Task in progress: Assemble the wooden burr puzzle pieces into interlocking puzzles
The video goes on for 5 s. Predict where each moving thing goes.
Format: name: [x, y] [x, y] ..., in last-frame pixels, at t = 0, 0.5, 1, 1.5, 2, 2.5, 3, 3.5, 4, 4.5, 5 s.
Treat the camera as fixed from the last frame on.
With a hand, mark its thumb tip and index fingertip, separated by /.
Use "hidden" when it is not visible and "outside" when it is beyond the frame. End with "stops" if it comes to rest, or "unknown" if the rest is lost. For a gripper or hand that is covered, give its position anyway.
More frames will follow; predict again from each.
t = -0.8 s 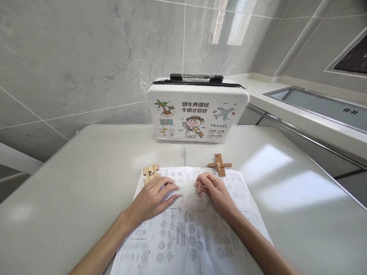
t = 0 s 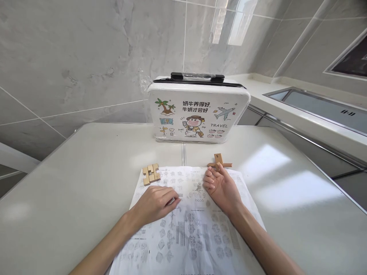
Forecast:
flat brown wooden slat with narrow notch: [218, 165] [218, 165] [218, 165] [218, 165] [205, 167] [187, 183] [184, 197] [184, 197] [183, 197] [182, 191] [181, 193]
flat brown wooden slat with closed slot: [220, 165] [220, 165] [220, 165] [220, 165] [206, 169] [187, 184] [184, 201] [183, 199] [182, 201] [181, 196] [182, 190]
flat brown wooden slat with wide notch: [219, 163] [219, 163] [219, 163] [219, 164] [204, 170] [187, 183] [182, 199] [181, 197] [180, 199] [184, 193] [185, 192]
left hand: [179, 199]/[176, 203] [179, 198]/[176, 203] [179, 198]/[176, 203] [179, 198]/[176, 203] [179, 198]/[176, 203] [181, 201]/[174, 178] [188, 229]/[185, 180] [189, 226]/[183, 180] [187, 226]/[181, 178] [187, 218]/[186, 184] [186, 213]/[187, 192]
right hand: [217, 164]/[214, 168] [218, 164]/[215, 168] [217, 165]/[215, 168] [217, 164]/[215, 169] [200, 177]/[197, 193] [195, 185]/[194, 205] [191, 196]/[200, 218] [191, 193]/[200, 214] [191, 194]/[201, 216] [193, 189]/[201, 213] [194, 187]/[200, 211]

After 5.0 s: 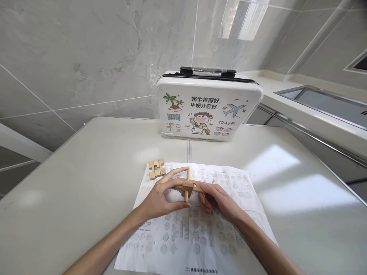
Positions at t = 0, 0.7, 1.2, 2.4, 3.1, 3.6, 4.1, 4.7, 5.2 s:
flat brown wooden slat with narrow notch: [187, 187] [182, 188] [177, 183] [174, 184] stops
flat brown wooden slat with closed slot: [188, 185] [202, 165] [197, 172] [190, 187] [184, 191] [169, 180] [183, 194] [185, 196] [177, 195]
flat brown wooden slat with wide notch: [191, 186] [205, 168] [201, 173] [195, 186] [196, 189] [209, 176] [205, 164] [200, 195] [196, 197]
left hand: [191, 207]/[193, 186] [186, 188]/[184, 186] [182, 183]/[181, 177] [186, 196]/[182, 167] [189, 213]/[187, 172] [179, 194]/[174, 163] [187, 212]/[193, 177] [189, 217]/[196, 180] [174, 206]/[197, 180]
right hand: [200, 182]/[205, 206] [213, 169]/[213, 185] [210, 174]/[214, 196] [203, 184]/[213, 207] [204, 184]/[216, 206] [217, 173]/[229, 194] [212, 167]/[210, 184] [200, 179]/[213, 194] [197, 184]/[194, 181]

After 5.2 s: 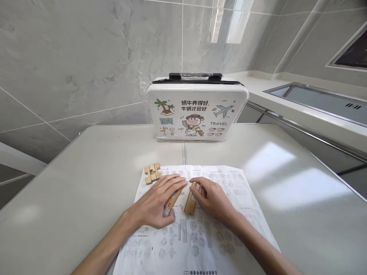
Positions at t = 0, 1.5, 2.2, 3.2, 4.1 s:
flat brown wooden slat with closed slot: [173, 199] [170, 192] [159, 185] stops
flat brown wooden slat with wide notch: [192, 199] [170, 195] [157, 198] stops
left hand: [170, 210]/[192, 183] [171, 197]/[181, 187] [187, 222]/[193, 219] [188, 216]/[192, 219] [188, 214]/[193, 217]

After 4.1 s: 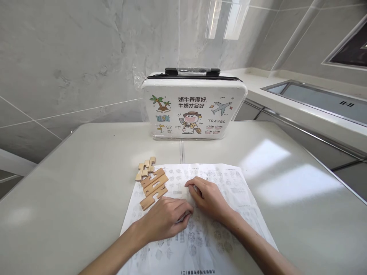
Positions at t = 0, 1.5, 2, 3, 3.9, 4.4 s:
pale notched wooden block: [139, 172] [139, 172] [139, 172] [141, 170] [144, 175] [174, 216]
pale notched wooden block: [146, 168] [146, 168] [146, 168] [146, 167] [150, 173] [181, 215]
pale notched wooden block: [152, 164] [152, 164] [152, 164] [152, 163] [156, 169] [188, 213]
left hand: [185, 214]/[190, 217] [186, 214]/[191, 217] [181, 208]/[187, 212] [157, 169]/[154, 156] [164, 176]/[154, 160] [195, 238]/[197, 198]

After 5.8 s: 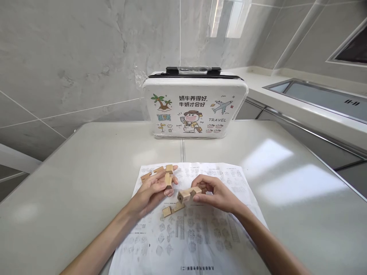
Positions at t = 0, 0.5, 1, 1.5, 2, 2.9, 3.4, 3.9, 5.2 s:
pale notched wooden block: [169, 176] [174, 182] [178, 180] [179, 182] [182, 182] [172, 173] [176, 188] [177, 194] [181, 196]
pale notched wooden block: [173, 209] [173, 209] [173, 209] [173, 209] [173, 209] [179, 194] [185, 184] [183, 190] [181, 191]
pale notched wooden block: [190, 193] [186, 178] [183, 182] [181, 185] [180, 184] [169, 175] [174, 182] [176, 185] [177, 189]
left hand: [168, 183]/[176, 171] [173, 187]/[176, 191] [183, 189]/[192, 194] [185, 192]/[179, 207] [184, 189]/[176, 193] [170, 175]/[172, 183] [172, 179]/[179, 177] [174, 181]/[176, 180] [191, 208]/[185, 180]
right hand: [190, 199]/[193, 193] [193, 180]/[185, 180] [189, 189]/[188, 182] [187, 193]/[187, 186] [184, 193]/[189, 189] [184, 196]/[182, 195] [191, 186]/[188, 183] [188, 193]/[184, 190] [188, 193]/[185, 188]

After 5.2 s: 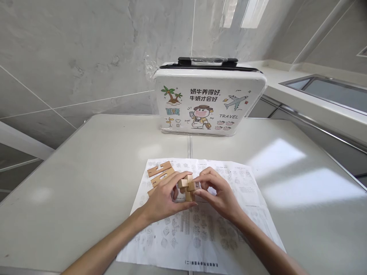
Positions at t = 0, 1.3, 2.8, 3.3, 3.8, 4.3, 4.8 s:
flat brown wooden slat with narrow notch: [159, 169] [159, 169] [160, 179] [143, 177] [143, 174] [149, 173] [153, 171]
flat brown wooden slat with wide notch: [157, 190] [157, 190] [157, 190] [157, 190] [156, 200] [162, 202] [180, 191]
pale notched wooden block: [189, 191] [210, 162] [248, 166] [249, 170] stops
pale notched wooden block: [190, 186] [210, 161] [248, 166] [249, 170] stops
pale notched wooden block: [185, 183] [210, 161] [248, 166] [249, 170] stops
left hand: [197, 204]/[192, 175] [180, 179]/[175, 160] [163, 164]/[153, 177] [154, 153]/[155, 172] [157, 157]/[161, 170] [161, 164]/[162, 167] [159, 162]/[159, 163]
right hand: [195, 188]/[193, 183] [217, 161]/[220, 175] [255, 168]/[258, 179] [204, 203]/[200, 204] [168, 202]/[161, 198] [171, 202]/[168, 202] [188, 192]/[185, 194]

